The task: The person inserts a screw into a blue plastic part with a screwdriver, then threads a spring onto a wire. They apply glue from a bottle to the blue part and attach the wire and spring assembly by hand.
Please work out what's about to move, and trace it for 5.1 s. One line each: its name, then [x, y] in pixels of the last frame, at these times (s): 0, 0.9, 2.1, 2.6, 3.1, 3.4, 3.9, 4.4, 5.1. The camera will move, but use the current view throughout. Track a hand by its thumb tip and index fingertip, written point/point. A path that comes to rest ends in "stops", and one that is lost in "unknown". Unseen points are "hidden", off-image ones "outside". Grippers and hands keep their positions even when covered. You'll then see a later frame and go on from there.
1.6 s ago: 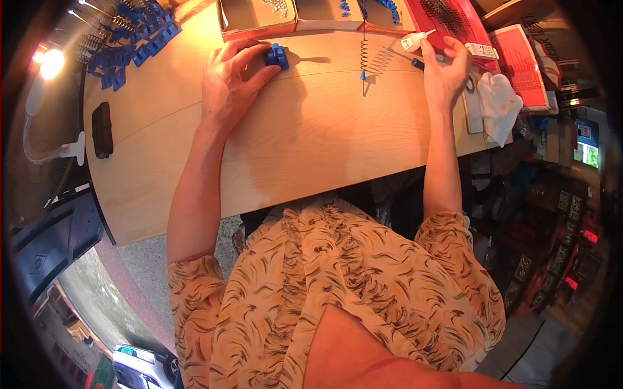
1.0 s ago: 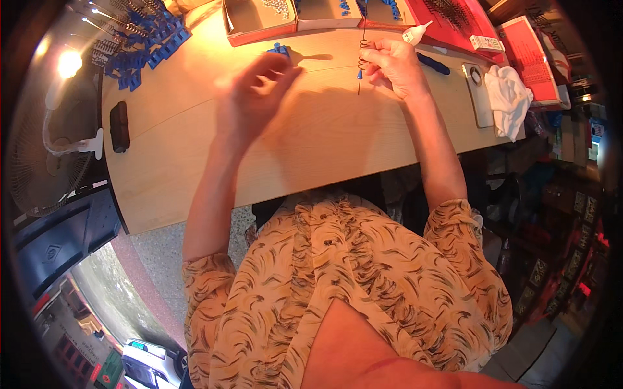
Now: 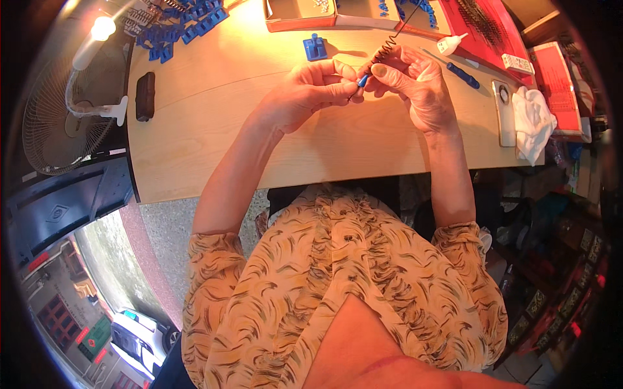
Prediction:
blue plastic base: [314, 48] [327, 50] [329, 52] [332, 51] [328, 52] [329, 51] stops
blue-tipped wire with coil spring: [385, 50] [359, 2] [342, 6] [342, 7] [343, 9] [342, 9] [341, 7] [346, 5] [344, 2]
left hand: [353, 86]/[354, 84] [326, 59]/[321, 43] [327, 57]/[326, 43] [326, 56]/[325, 44] [324, 52]/[326, 40] [324, 56]/[325, 45] [326, 53]/[324, 40] stops
right hand: [378, 67]/[371, 60] [351, 18]/[349, 7] [340, 23]/[336, 11] [340, 23]/[333, 11] [341, 25]/[334, 14] [338, 26]/[332, 14] [332, 26]/[329, 13] [336, 23]/[336, 16] [335, 17]/[334, 10]

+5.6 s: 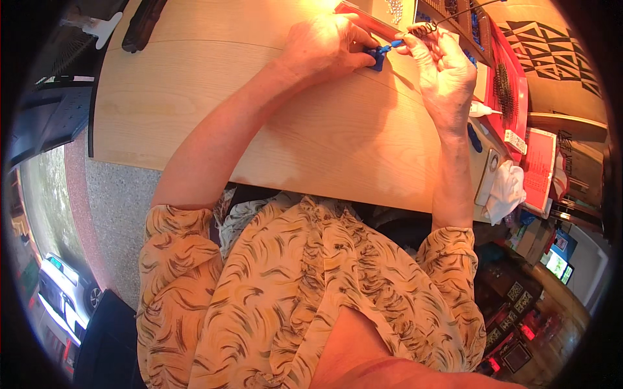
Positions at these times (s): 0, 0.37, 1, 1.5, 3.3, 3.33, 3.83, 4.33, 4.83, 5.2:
right hand: [410, 37]/[410, 30] [411, 38]/[410, 31] [409, 39]/[408, 33] [421, 36]/[418, 28] [407, 40]/[405, 32] [407, 41]/[404, 32] [397, 45]/[402, 36] [398, 45]/[403, 40] [402, 46]/[403, 39] [403, 51]/[415, 44]

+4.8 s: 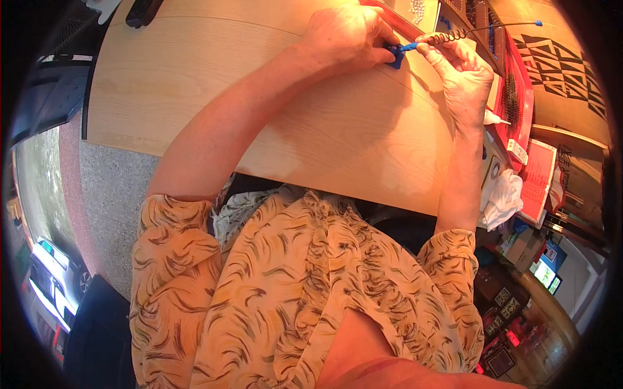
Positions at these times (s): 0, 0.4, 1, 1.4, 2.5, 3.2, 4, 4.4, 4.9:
blue plastic base: [396, 56] [398, 59] [399, 58] [392, 58] outside outside outside outside outside
blue-tipped wire with coil spring: [449, 37] [453, 42] [452, 43] [444, 40] outside hidden hidden hidden outside
left hand: [388, 58]/[393, 48] [390, 56]/[395, 47] [393, 54]/[394, 46] [384, 58]/[388, 47] outside outside outside outside outside
right hand: [423, 47]/[424, 40] [422, 52]/[436, 47] [424, 54]/[431, 45] [415, 49]/[416, 41] outside outside outside outside outside

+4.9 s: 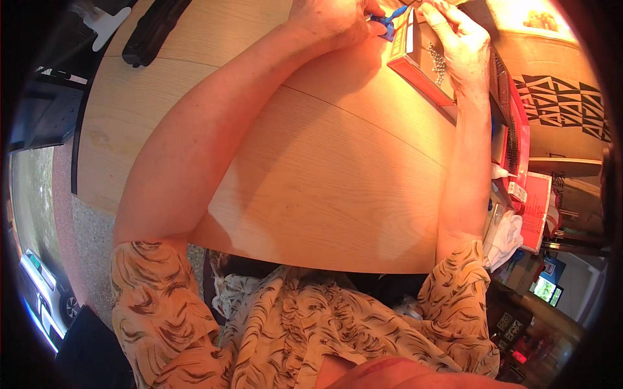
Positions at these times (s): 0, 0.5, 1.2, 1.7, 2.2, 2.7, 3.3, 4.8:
white glue bottle: [498, 172] [498, 172] [498, 172] [498, 172] [498, 172] [498, 172] [493, 149] [428, 95]
blue plastic base: [385, 27] [385, 29] [385, 28] [385, 26] [373, 29] [358, 15] stops
blue-tipped wire with coil spring: [411, 5] [415, 5] [413, 5] [407, 6] [387, 9] outside outside outside
left hand: [387, 22]/[385, 10] [384, 24]/[383, 14] [388, 23]/[384, 13] [384, 24]/[379, 10] [372, 35]/[371, 17] outside outside outside
right hand: [422, 10]/[418, 4] [407, 16]/[405, 8] [411, 12]/[409, 9] [411, 9]/[410, 7] [429, 41]/[432, 30] [483, 151]/[492, 154] [473, 139]/[476, 147] [386, 96]/[398, 84]

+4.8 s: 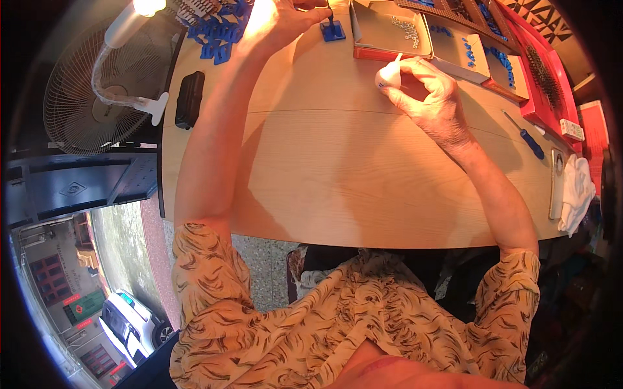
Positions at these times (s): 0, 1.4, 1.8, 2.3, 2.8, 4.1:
white glue bottle: [389, 75] [375, 6] [370, 6] [369, 5] [367, 4] [528, 106]
left hand: [328, 10]/[325, 1] outside outside outside outside [319, 5]/outside
right hand: [387, 88]/[392, 73] outside outside outside/[373, 0] outside/[375, 3] [526, 102]/[535, 91]

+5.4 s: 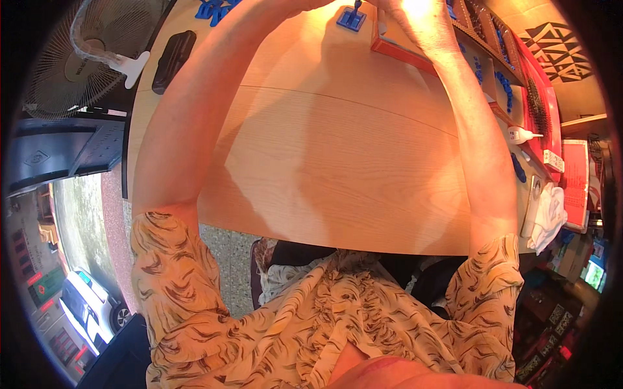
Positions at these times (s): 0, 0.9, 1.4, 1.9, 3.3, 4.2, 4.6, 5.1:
blue plastic base: [351, 19] [360, 20] [359, 22] [357, 23] [353, 21] [360, 22] [359, 26] [366, 25]
blue-tipped wire with coil spring: [357, 4] outside outside outside hidden hidden hidden hidden
left hand: outside [360, 19]/[358, 13] [356, 25]/[358, 14] [360, 25]/[358, 14] [348, 16]/[356, 9] [348, 15]/[349, 7] [350, 18]/[350, 9] [358, 16]/[359, 5]
right hand: outside outside [377, 0]/outside outside outside outside outside outside

